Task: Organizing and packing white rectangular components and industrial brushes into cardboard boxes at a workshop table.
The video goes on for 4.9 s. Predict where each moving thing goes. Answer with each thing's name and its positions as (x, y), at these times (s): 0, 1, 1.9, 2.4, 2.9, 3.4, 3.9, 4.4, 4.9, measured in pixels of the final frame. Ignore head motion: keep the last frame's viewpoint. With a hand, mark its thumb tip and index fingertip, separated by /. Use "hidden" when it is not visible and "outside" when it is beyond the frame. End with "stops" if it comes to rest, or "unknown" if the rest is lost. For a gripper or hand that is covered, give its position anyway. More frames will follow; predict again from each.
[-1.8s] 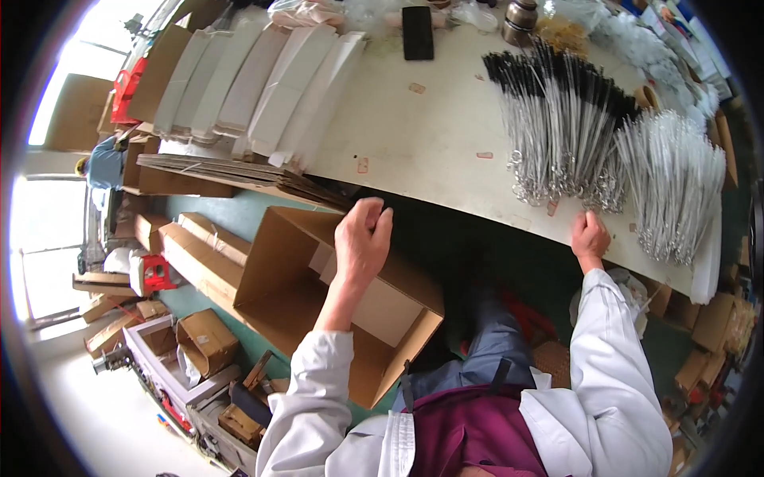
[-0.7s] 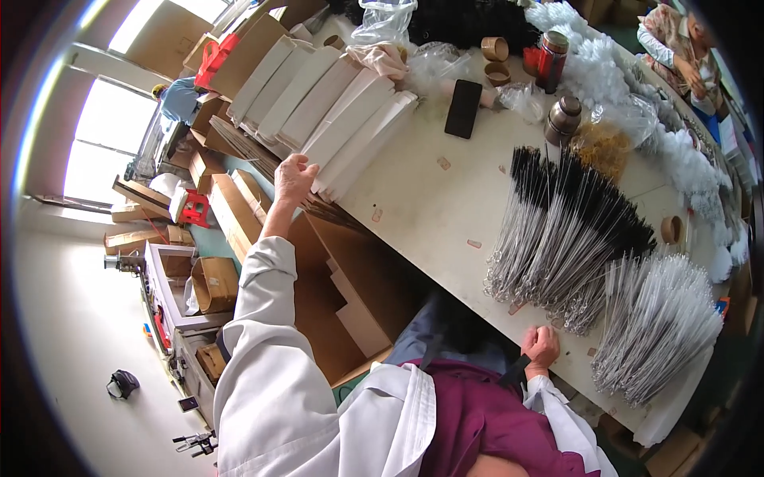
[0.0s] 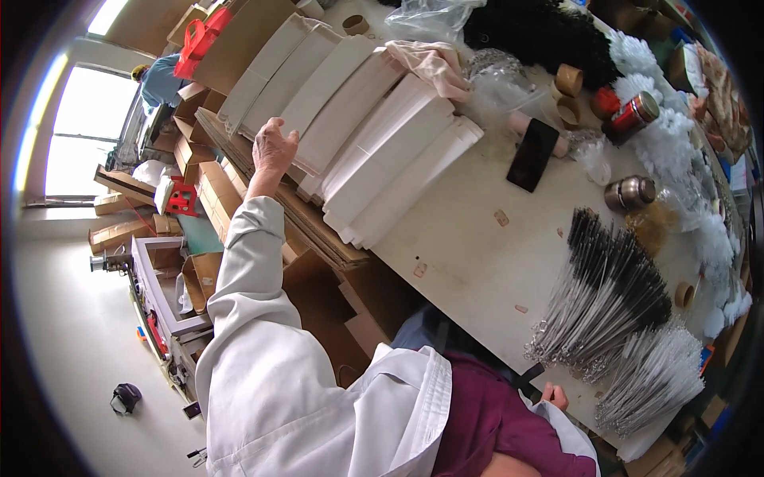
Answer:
bundle of flat white cartons: (323, 93) (309, 97) (326, 93) (306, 83) (334, 95) (501, 209) (581, 292) (592, 338) (594, 383)
white binding string: hidden hidden hidden hidden hidden (491, 215) (559, 301) (566, 333) hidden
left hand: (295, 133)/(280, 122) (301, 123)/(298, 110) (321, 117)/(311, 105) (295, 106)/(292, 101) (320, 117)/(340, 110) (483, 248)/(485, 224) (564, 314)/(555, 281) (555, 352)/(569, 313) (553, 371)/(575, 341)
right hand: (548, 383)/(548, 393) (494, 291)/(496, 297) (498, 269)/(501, 277) (496, 269)/(501, 279) (496, 266)/(502, 276) (505, 248)/(527, 199) (571, 322)/(574, 288) (597, 339)/(582, 318) (580, 390)/(581, 373)

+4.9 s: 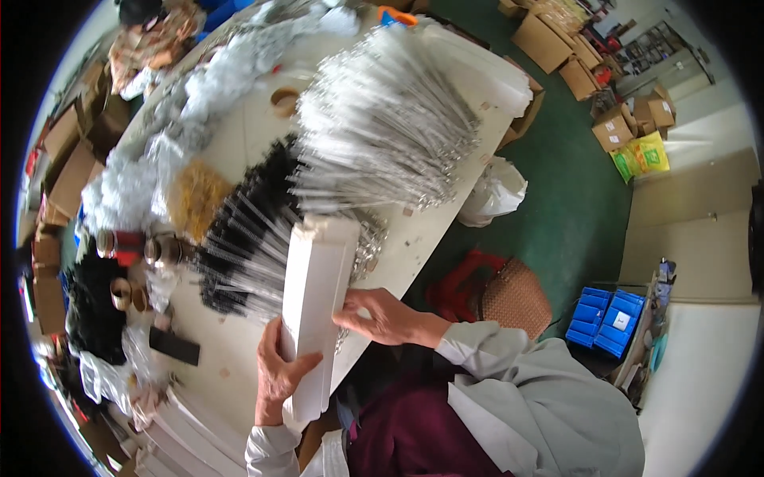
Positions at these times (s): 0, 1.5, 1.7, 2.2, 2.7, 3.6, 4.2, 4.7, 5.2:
bundle of flat white cartons: (316, 312) (312, 313) (312, 299) (298, 323) (302, 331) (348, 343) (349, 300) (356, 221) (520, 119)
white binding string: hidden hidden (342, 289) (325, 329) (309, 334) (213, 383) (178, 385) hidden hidden
left hand: (318, 358)/(294, 319) (309, 321)/(296, 319) (333, 324)/(314, 320) (332, 338)/(322, 339) (297, 350)/(296, 355) (208, 385)/(209, 390) (174, 387)/(181, 388) (187, 389)/(197, 392) (257, 405)/(266, 408)
right hand: (338, 319)/(330, 303) (365, 325)/(359, 296) (375, 304)/(361, 275) (356, 327)/(342, 287) (360, 328)/(342, 293) (410, 321)/(377, 292) (421, 303)/(395, 267) (444, 267)/(428, 225) (539, 156)/(547, 143)

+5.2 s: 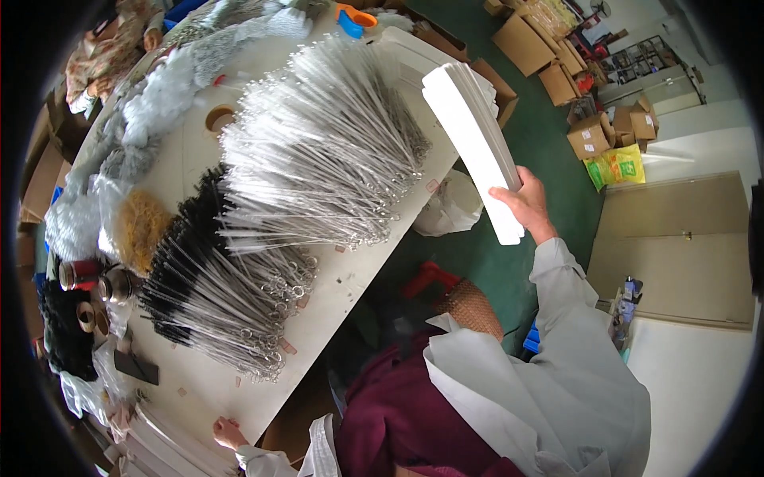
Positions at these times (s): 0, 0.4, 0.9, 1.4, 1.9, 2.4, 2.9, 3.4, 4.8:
bundle of flat white cartons: (476, 145) (480, 164) (456, 135) (442, 114) (444, 104) (449, 108) (443, 114) (442, 106) (453, 175)
left hand: (217, 417)/(225, 419) (234, 405)/(238, 410) (239, 397)/(245, 401) (243, 397)/(245, 397) (247, 399)/(249, 398) (244, 396)/(241, 398) (252, 385)/(248, 385) (250, 374)/(254, 380) (248, 377)/(242, 377)
right hand: (493, 191)/(506, 172) (491, 205)/(508, 190) (469, 177)/(484, 158) (464, 152)/(474, 127) (451, 143)/(471, 113) (452, 141)/(476, 114) (447, 136)/(475, 113) (444, 133)/(475, 111) (437, 169)/(431, 154)

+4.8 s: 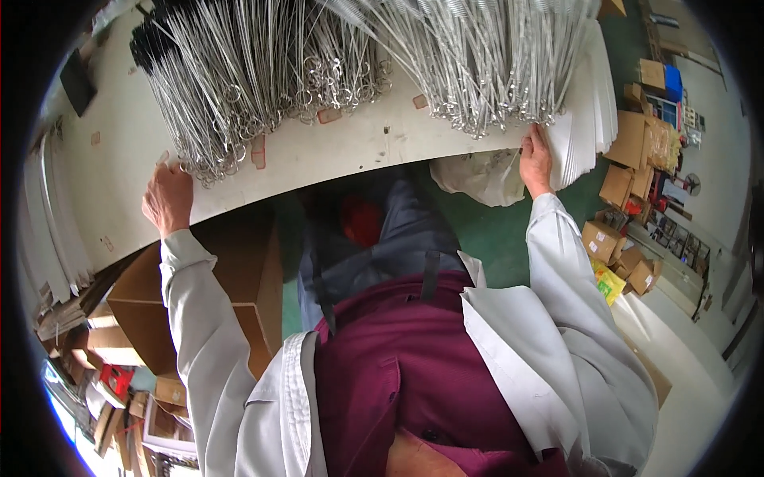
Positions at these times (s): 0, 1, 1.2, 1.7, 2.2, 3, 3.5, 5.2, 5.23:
right hand: (527, 138)/(532, 124) (551, 162)/(552, 155) (550, 168)/(555, 161) (546, 170)/(552, 165) (552, 186)/(559, 179) (538, 149)/(547, 133) (534, 135)/(540, 120) (432, 210)/(435, 209) (435, 213)/(437, 212)

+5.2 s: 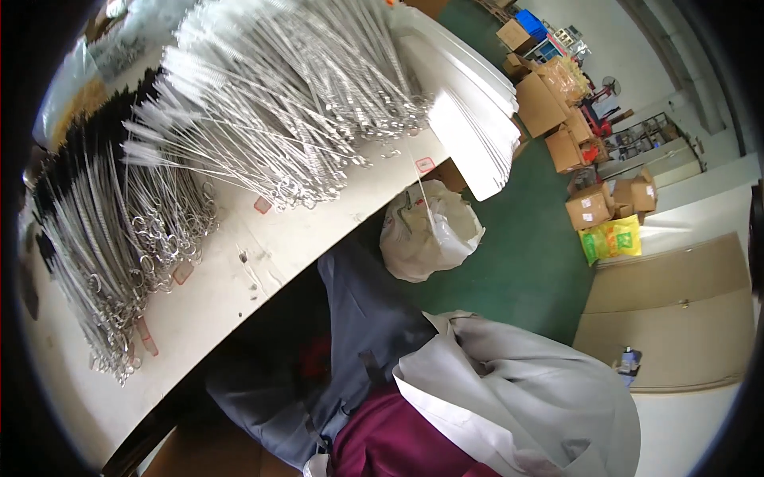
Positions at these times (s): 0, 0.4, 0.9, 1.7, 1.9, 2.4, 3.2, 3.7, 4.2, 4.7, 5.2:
long white paper carton: hidden hidden hidden hidden (457, 131) (470, 131) (275, 327) (243, 357) (240, 381) (243, 384) (245, 364)
left hand: (263, 419)/(267, 417) (290, 424)/(295, 424) (269, 427)/(271, 426) (262, 450)/(257, 446) (267, 456)/(261, 452) (263, 429)/(249, 421) (319, 338)/(318, 281) (275, 341)/(254, 300) (274, 348)/(257, 321) (279, 363)/(258, 327) (277, 358)/(249, 323)
right hand: (418, 306)/(421, 304) (438, 318)/(442, 317) (418, 322)/(422, 324) (459, 184)/(488, 152) (460, 177)/(478, 147) (504, 171)/(515, 145) (369, 319)/(341, 283) (323, 309)/(313, 271) (303, 324)/(302, 301) (307, 325)/(298, 306) (301, 334)/(275, 306)

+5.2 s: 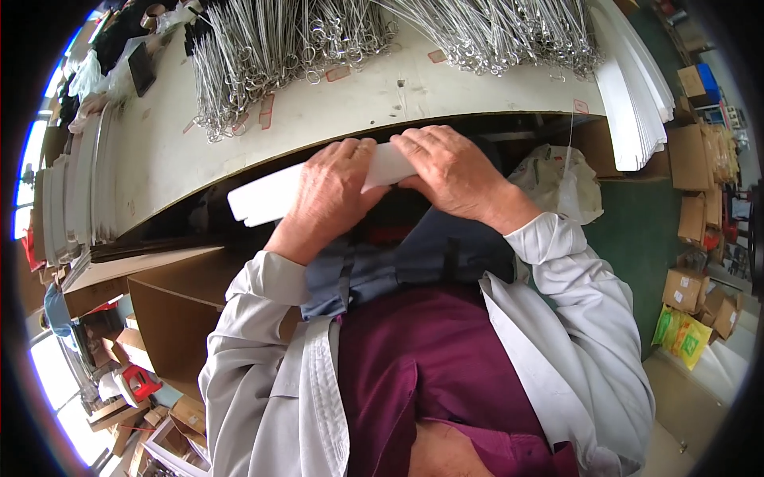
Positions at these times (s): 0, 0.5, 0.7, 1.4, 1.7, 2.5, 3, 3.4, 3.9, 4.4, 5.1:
long white paper carton: (340, 175) (346, 136) (337, 112) (342, 124) (346, 128) (370, 186) (373, 208) (373, 210) (377, 222) stops
left hand: (372, 188)/(369, 141) (353, 161)/(340, 110) (334, 134)/(317, 93) (294, 164)/(276, 125) (280, 170)/(268, 132) (372, 219)/(350, 171) (390, 228)/(373, 178) (391, 226)/(373, 195) (394, 227)/(366, 194) (392, 230)/(371, 208) (393, 232)/(372, 207)
right hand: (409, 178)/(402, 137) (399, 143)/(385, 103) (384, 114)/(372, 82) (412, 133)/(418, 79) (424, 126)/(428, 86) (385, 188)/(388, 167) (382, 208)/(382, 212) (379, 211)/(377, 198) (384, 209)/(383, 208) (382, 211)/(386, 215) (385, 215)/(386, 213)

